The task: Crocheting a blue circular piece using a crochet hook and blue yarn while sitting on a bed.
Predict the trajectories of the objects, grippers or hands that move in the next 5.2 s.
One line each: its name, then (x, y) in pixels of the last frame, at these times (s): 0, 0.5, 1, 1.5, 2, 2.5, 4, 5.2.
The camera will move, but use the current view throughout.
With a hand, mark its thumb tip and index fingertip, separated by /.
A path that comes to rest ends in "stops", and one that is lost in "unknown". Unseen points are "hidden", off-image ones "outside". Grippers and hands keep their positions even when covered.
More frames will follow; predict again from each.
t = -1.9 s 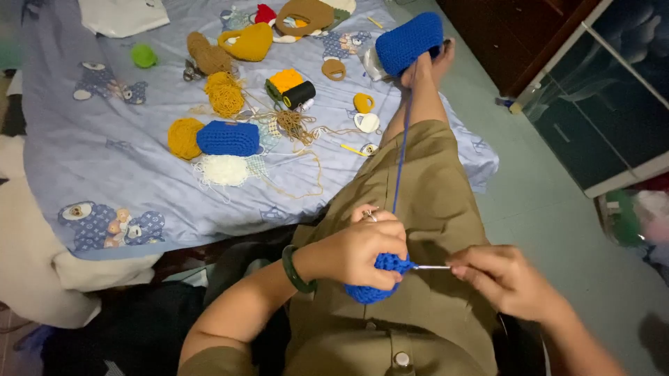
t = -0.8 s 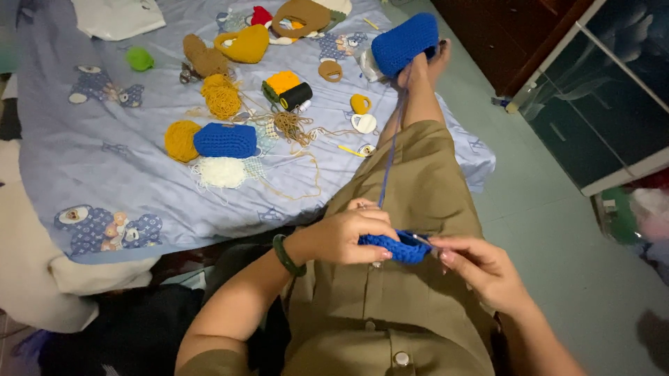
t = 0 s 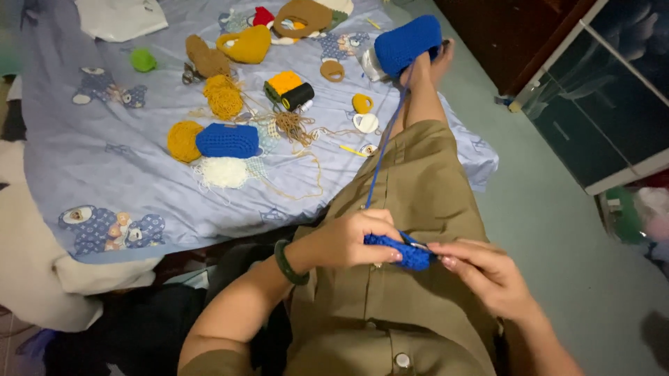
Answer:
blue crocheted circular piece: (402, 253) (396, 232) (395, 207) (406, 258) (408, 247) (399, 254) (409, 273) (405, 242)
pink-handled crochet hook: (438, 254) (423, 237) (412, 218) (444, 263) (434, 245) (427, 259) (448, 254) (412, 207)
blue yarn strand: (383, 151) (381, 146) (383, 145) (389, 157) (393, 152) (396, 149) (399, 156) (391, 150)
left hand: (396, 258)/(403, 250) (397, 238)/(393, 235) (402, 226)/(392, 212) (403, 263)/(411, 262) (404, 251)/(393, 256) (396, 257)/(411, 221) (410, 276)/(393, 259) (395, 216)/(382, 235)
right hand: (447, 263)/(431, 249) (460, 255)/(422, 235) (418, 228)/(405, 219) (469, 268)/(434, 259) (439, 253)/(425, 229) (436, 265)/(416, 248) (449, 260)/(444, 255) (413, 257)/(422, 250)

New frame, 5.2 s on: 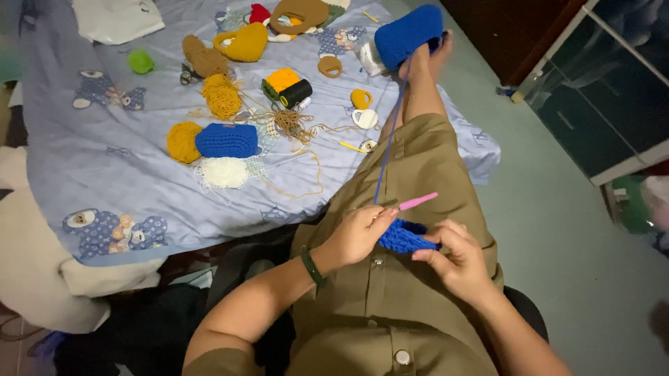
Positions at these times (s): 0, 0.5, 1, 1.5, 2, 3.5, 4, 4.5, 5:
blue crocheted circular piece: (405, 238) (409, 245) (401, 248) (401, 244) (407, 235) (399, 214) (403, 218) (404, 214) (396, 201)
pink-handled crochet hook: (412, 203) (413, 200) (412, 223) (409, 216) (407, 202) (388, 178) (405, 181) (407, 176) hidden
blue yarn strand: (389, 146) (396, 146) (395, 151) (395, 149) (396, 143) (398, 131) (399, 134) (397, 133) (400, 125)
left hand: (394, 212)/(382, 231) (394, 214)/(391, 233) (402, 223)/(391, 244) (393, 218)/(395, 237) (382, 206)/(392, 217) (367, 181)/(388, 192) (374, 180)/(397, 192) (372, 180)/(394, 192) (359, 177)/(383, 192)
right hand: (413, 253)/(422, 246) (433, 236)/(427, 238) (399, 259)/(407, 237) (401, 253)/(410, 239) (409, 249)/(426, 230) (420, 228)/(414, 231) (420, 227)/(415, 235) (413, 236)/(416, 249) (432, 226)/(428, 222)

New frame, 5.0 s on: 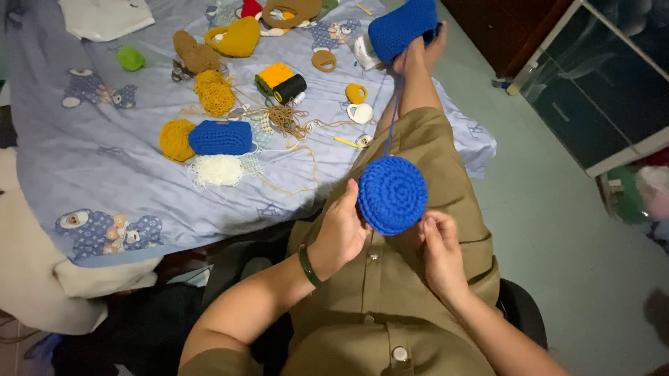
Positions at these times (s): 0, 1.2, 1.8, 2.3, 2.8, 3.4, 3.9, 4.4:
blue crocheted circular piece: (392, 195) (383, 189) (342, 240) (315, 291) (374, 300) (355, 220) (380, 240) (384, 241)
pink-handled crochet hook: hidden (381, 135) (392, 194) (369, 277) (436, 295) (390, 190) (406, 229) (409, 226)
blue yarn strand: (394, 118) (398, 97) (364, 141) (377, 167) (502, 125) (421, 129) (433, 137) (437, 137)
left hand: (354, 172)/(379, 186) (358, 166)/(383, 165) (341, 207)/(345, 222) (292, 251)/(301, 260) (358, 249)/(370, 261) (332, 187)/(339, 212) (379, 222)/(362, 229) (389, 225)/(372, 227)
right hand: (428, 219)/(424, 216) (390, 247)/(396, 228) (405, 205)/(417, 176) (402, 151)/(401, 147) (415, 23)/(450, 24) (463, 203)/(462, 178) (403, 234)/(399, 229) (406, 230)/(401, 229)

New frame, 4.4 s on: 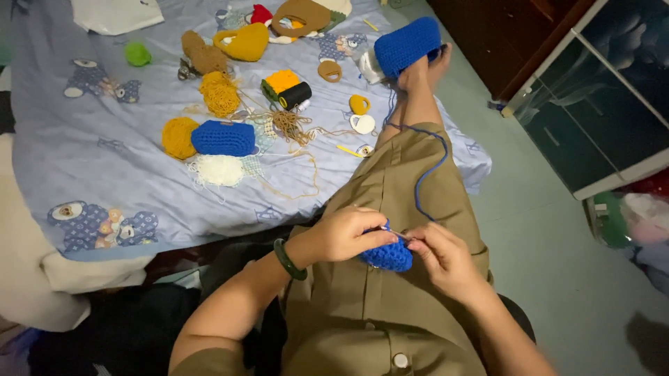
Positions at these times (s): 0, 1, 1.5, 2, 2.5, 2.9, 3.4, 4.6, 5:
blue crocheted circular piece: (388, 253) (379, 247) (374, 230) (381, 205) (394, 240) (395, 236) (380, 207) (384, 263) (390, 274)
pink-handled crochet hook: (412, 239) (415, 243) (407, 233) (393, 214) (420, 238) (420, 237) (419, 233) (434, 252) (446, 262)
left hand: (393, 237)/(376, 239) (371, 253)/(377, 240) (379, 240)/(372, 230) (382, 217)/(376, 203) (390, 245)/(392, 239) (394, 240)/(388, 240) (399, 226)/(402, 200) (382, 271)/(381, 260) (391, 283)/(387, 272)
right hand: (409, 243)/(404, 242) (418, 252)/(404, 232) (436, 249)/(406, 236) (399, 224)/(395, 208) (462, 255)/(418, 236) (423, 245)/(414, 219) (422, 240)/(411, 222) (449, 255)/(437, 250) (447, 259)/(443, 269)

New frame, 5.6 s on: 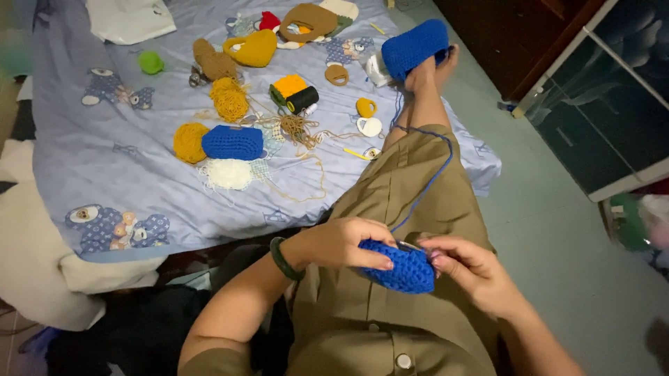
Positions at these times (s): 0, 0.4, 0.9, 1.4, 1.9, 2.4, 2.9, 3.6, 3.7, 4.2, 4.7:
blue crocheted circular piece: (400, 267) (391, 254) (385, 216) (399, 224) (411, 263) (410, 255) (419, 243) (396, 257) (395, 258) (405, 269) (407, 274)
pink-handled crochet hook: (432, 253) (426, 253) (411, 237) (415, 230) (434, 267) (431, 256) (437, 251) (432, 249) (437, 248) (453, 263) (430, 267)
blue yarn strand: (451, 153) (448, 151) (451, 154) (447, 148) (449, 153) (448, 151) (448, 151) (405, 156) (405, 156) (407, 159) (407, 163)
left hand: (389, 266)/(394, 258) (389, 249)/(391, 248) (389, 231)/(378, 232) (403, 237)/(396, 221) (405, 265)/(411, 261) (405, 259)/(404, 258) (413, 246)/(418, 218) (406, 263)/(398, 253) (397, 263)/(389, 254) (413, 276)/(396, 263) (395, 281)/(391, 273)
right hand: (437, 262)/(424, 247) (453, 261)/(416, 249) (430, 261)/(407, 233) (420, 242)/(414, 229) (461, 283)/(427, 262) (438, 268)/(422, 242) (439, 259)/(427, 237) (436, 253)/(440, 251) (436, 249)/(448, 250) (461, 261)/(450, 267) (440, 274)/(414, 256)

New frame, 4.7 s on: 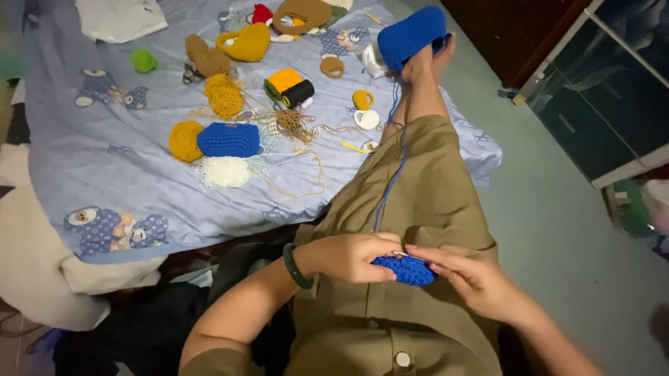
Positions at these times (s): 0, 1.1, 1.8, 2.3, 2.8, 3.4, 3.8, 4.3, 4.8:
blue crocheted circular piece: (405, 269) (382, 206) (402, 242) (406, 240) (418, 230) (406, 259) (395, 259) (406, 271) (409, 268)
pink-handled crochet hook: (429, 262) (414, 228) (431, 248) (434, 243) (426, 237) (429, 249) (440, 258) (448, 263) (429, 257)
blue yarn strand: (402, 157) (401, 154) (398, 151) (392, 152) (371, 153) (367, 153) (370, 150) (370, 156) (368, 160)
left hand: (393, 277)/(389, 269) (402, 233)/(393, 226) (400, 244)/(406, 239) (405, 248)/(399, 247) (415, 247)/(413, 206) (418, 265)/(406, 249) (391, 265)/(384, 260) (414, 279)/(390, 263) (410, 280)/(394, 267)
right hand: (438, 269)/(412, 252) (417, 242)/(416, 241) (453, 261)/(423, 240) (437, 254)/(424, 226) (433, 248)/(426, 231) (444, 257)/(436, 252) (442, 262)/(443, 255) (452, 262)/(433, 245) (432, 261)/(414, 249)

